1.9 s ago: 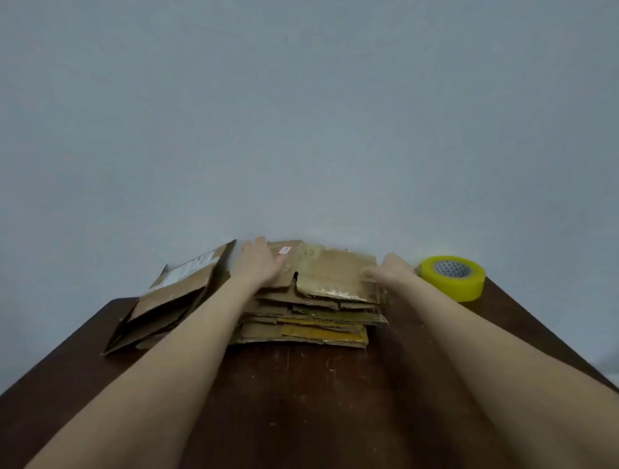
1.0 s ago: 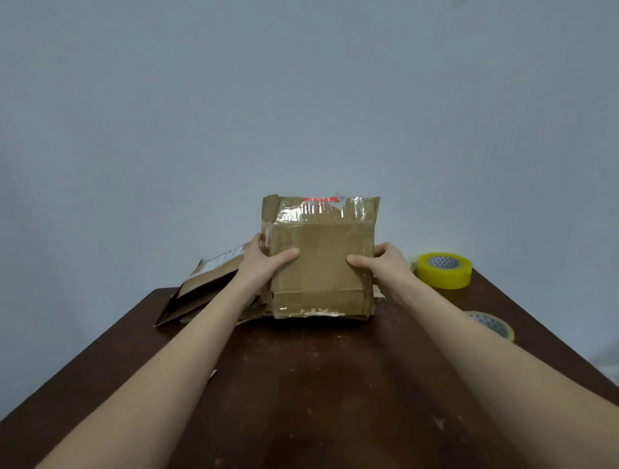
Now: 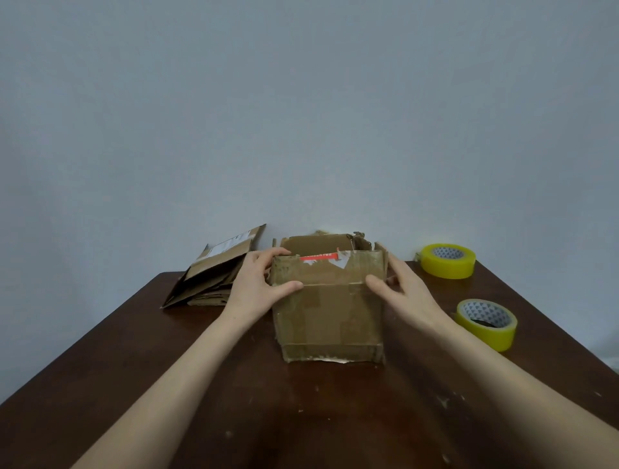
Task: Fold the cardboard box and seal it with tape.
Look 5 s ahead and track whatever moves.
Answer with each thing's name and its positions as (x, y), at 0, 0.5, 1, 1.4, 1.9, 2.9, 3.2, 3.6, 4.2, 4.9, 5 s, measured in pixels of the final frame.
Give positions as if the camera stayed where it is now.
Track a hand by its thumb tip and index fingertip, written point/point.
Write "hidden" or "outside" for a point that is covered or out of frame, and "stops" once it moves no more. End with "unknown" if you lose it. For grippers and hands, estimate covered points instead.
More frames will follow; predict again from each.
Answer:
cardboard box with red tape strip: (329, 302) (326, 302) (329, 304) (326, 305) (325, 308) (331, 313) (336, 322) stops
left hand: (304, 283)/(292, 250) (288, 282)/(274, 280) (304, 284)/(303, 278) (306, 263)/(272, 225) (315, 274)/(307, 255) (325, 301)/(325, 264) (324, 309)/(323, 273) (336, 316)/(323, 269) (338, 312)/(311, 271) (323, 302)/(313, 280) (321, 302)/(312, 280)
right hand: (364, 273)/(371, 246) (387, 248)/(388, 253) (370, 236)/(362, 248) (367, 245)/(363, 274) (336, 289)/(338, 257) (344, 317)/(349, 274) (348, 317)/(343, 279) (339, 311)/(346, 270) (340, 311)/(346, 274) stops

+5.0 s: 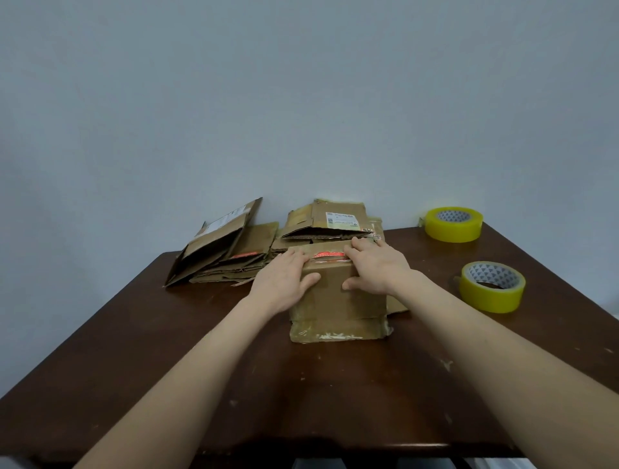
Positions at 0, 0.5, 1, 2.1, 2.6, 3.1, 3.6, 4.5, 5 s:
cardboard box with red tape strip: (337, 295) (339, 298) (344, 294) (337, 288) (337, 291) (337, 291) (342, 293) (351, 295) (357, 293)
thin yellow tape roll: (492, 286) (492, 286) (518, 291) (346, 225) (335, 225) (347, 229) (343, 232) (378, 231) (391, 225)
left hand: (320, 272)/(310, 250) (341, 277)/(336, 240) (355, 280)/(344, 240) (324, 215)/(318, 227) (298, 222)/(298, 234) (276, 240)/(276, 257) (287, 267)/(274, 259) (340, 276)/(329, 237) (374, 277)/(358, 229)
right hand: (338, 283)/(343, 246) (341, 282)/(344, 242) (462, 285)/(470, 266) (327, 196)/(327, 199) (329, 221)/(329, 200) (329, 215)/(340, 205) (320, 218)/(327, 209) (355, 221)/(358, 203) (390, 213)/(393, 206)

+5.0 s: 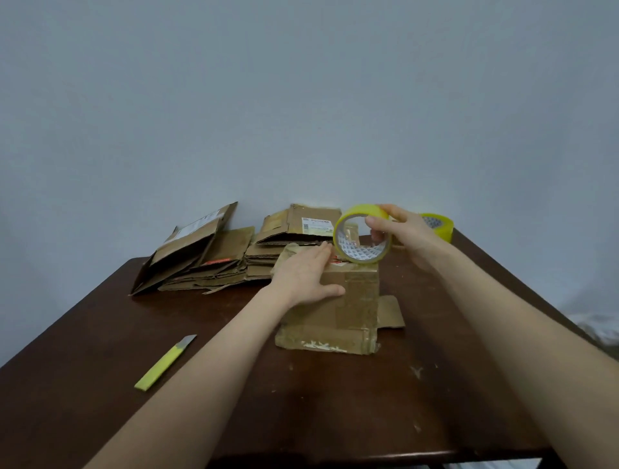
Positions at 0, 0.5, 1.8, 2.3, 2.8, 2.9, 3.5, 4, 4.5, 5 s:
cardboard box with red tape strip: (331, 302) (305, 312) (268, 314) (259, 309) (265, 304) (266, 303) (267, 304) (261, 301) stops
thin yellow tape roll: (363, 234) (330, 241) (344, 281) (342, 288) (359, 305) (359, 305) (338, 301) (336, 304) (353, 307) (363, 306)
yellow utility knife: (164, 363) (164, 363) (164, 363) (164, 363) (164, 363) (164, 363) (164, 363) (178, 351) (304, 246) (321, 261)
left hand: (348, 285)/(333, 237) (312, 293)/(306, 254) (294, 296)/(289, 265) (322, 297)/(319, 250) (316, 296)/(319, 252) (316, 294)/(319, 251) (250, 287)/(252, 264) (158, 362)/(164, 360) (301, 244)/(293, 250) (318, 260)/(312, 269)
right hand: (363, 221)/(367, 214) (326, 230)/(338, 216) (335, 268)/(345, 253) (348, 282)/(348, 259) (353, 298)/(351, 273) (350, 295)/(348, 272) (321, 287)/(329, 263) (319, 291)/(327, 266) (333, 279)/(348, 271) (346, 278)/(343, 273)

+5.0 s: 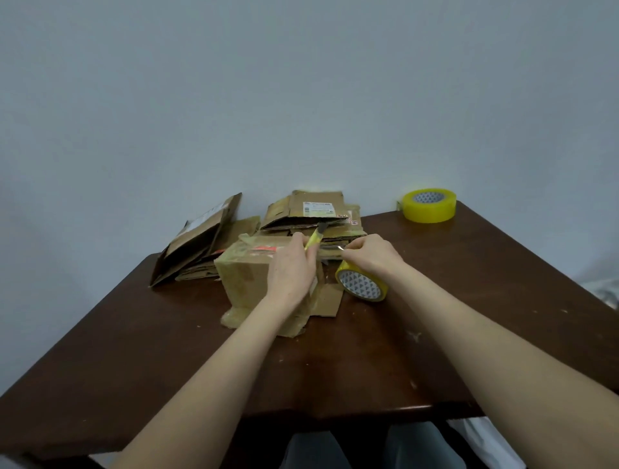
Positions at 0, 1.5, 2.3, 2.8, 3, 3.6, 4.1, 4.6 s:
thin yellow tape roll: (362, 279) (357, 281) (360, 274) (369, 268) (370, 265) (382, 260) (379, 250) (420, 295)
yellow utility knife: (315, 238) (327, 260) (321, 260) (331, 293) (339, 315) stops
left hand: (315, 238)/(309, 247) (315, 259)/(317, 239) (314, 261)/(313, 252) (328, 294)/(326, 285) (342, 239)/(343, 233) (370, 237)/(368, 240) (364, 224)/(360, 232) (245, 209)/(252, 206)
right hand: (343, 254)/(341, 250) (352, 248)/(345, 250) (357, 242)/(349, 245) (364, 237)/(361, 238) (367, 236)/(364, 236) (378, 231)/(374, 232) (374, 232)/(373, 226) (346, 241)/(350, 237)

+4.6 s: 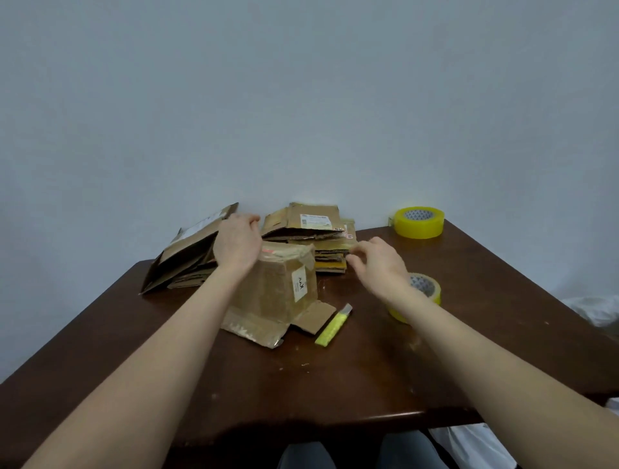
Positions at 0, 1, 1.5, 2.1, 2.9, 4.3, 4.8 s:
cardboard box with red tape strip: (271, 288) (267, 296) (264, 299) (301, 176) (418, 182) (416, 194) (416, 194)
cardboard box with yellowed tape and label marked 3: (303, 219) (303, 219) (303, 219) (303, 219) (303, 219) (270, 192) (248, 278)
left hand: (250, 218)/(255, 215) (232, 258)/(226, 270) (228, 262)/(220, 275) (262, 150)/(266, 165) (396, 203)/(392, 188) (262, 189)/(228, 190) (240, 277)/(219, 256)
right hand: (347, 252)/(350, 248) (305, 258)/(303, 268) (294, 256)/(302, 266) (346, 170)/(355, 167) (413, 214)/(425, 196) (316, 217)/(314, 205) (263, 293)/(286, 245)

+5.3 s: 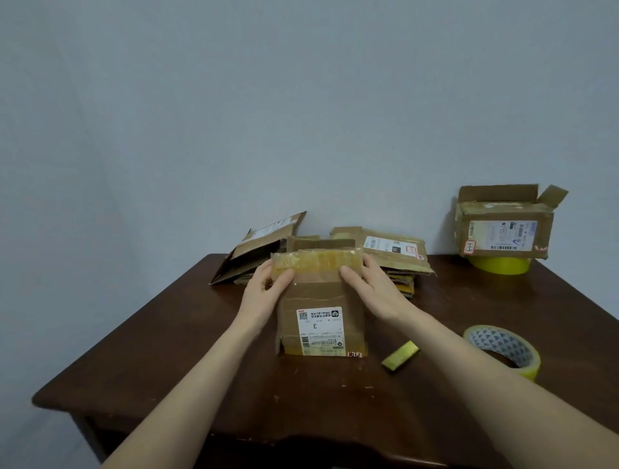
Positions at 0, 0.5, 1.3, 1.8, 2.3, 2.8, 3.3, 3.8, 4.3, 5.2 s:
cardboard box with yellowed tape and label marked 3: (320, 300) (322, 310) (329, 313) (329, 315) (334, 325) (331, 327) (334, 325) (343, 323) stops
thin yellow tape roll: (502, 354) (502, 354) (502, 354) (502, 354) (502, 354) (502, 354) (502, 354) (502, 354) (497, 365) (360, 261)
left hand: (297, 270)/(299, 256) (301, 266)/(308, 264) (310, 267)/(303, 250) (317, 268)/(323, 256) (320, 282)/(326, 270) (324, 287)/(335, 274) (327, 287)/(333, 273) (344, 287)/(352, 277) (347, 287)/(354, 279) (342, 243)/(354, 247)
right hand: (333, 268)/(326, 268) (334, 276)/(335, 263) (330, 292)/(332, 265) (326, 291)/(327, 262) (332, 302)/(340, 270) (333, 305)/(345, 272) (338, 309)/(345, 275) (385, 297)/(391, 267) (460, 367)/(479, 349) (353, 240)/(349, 253)

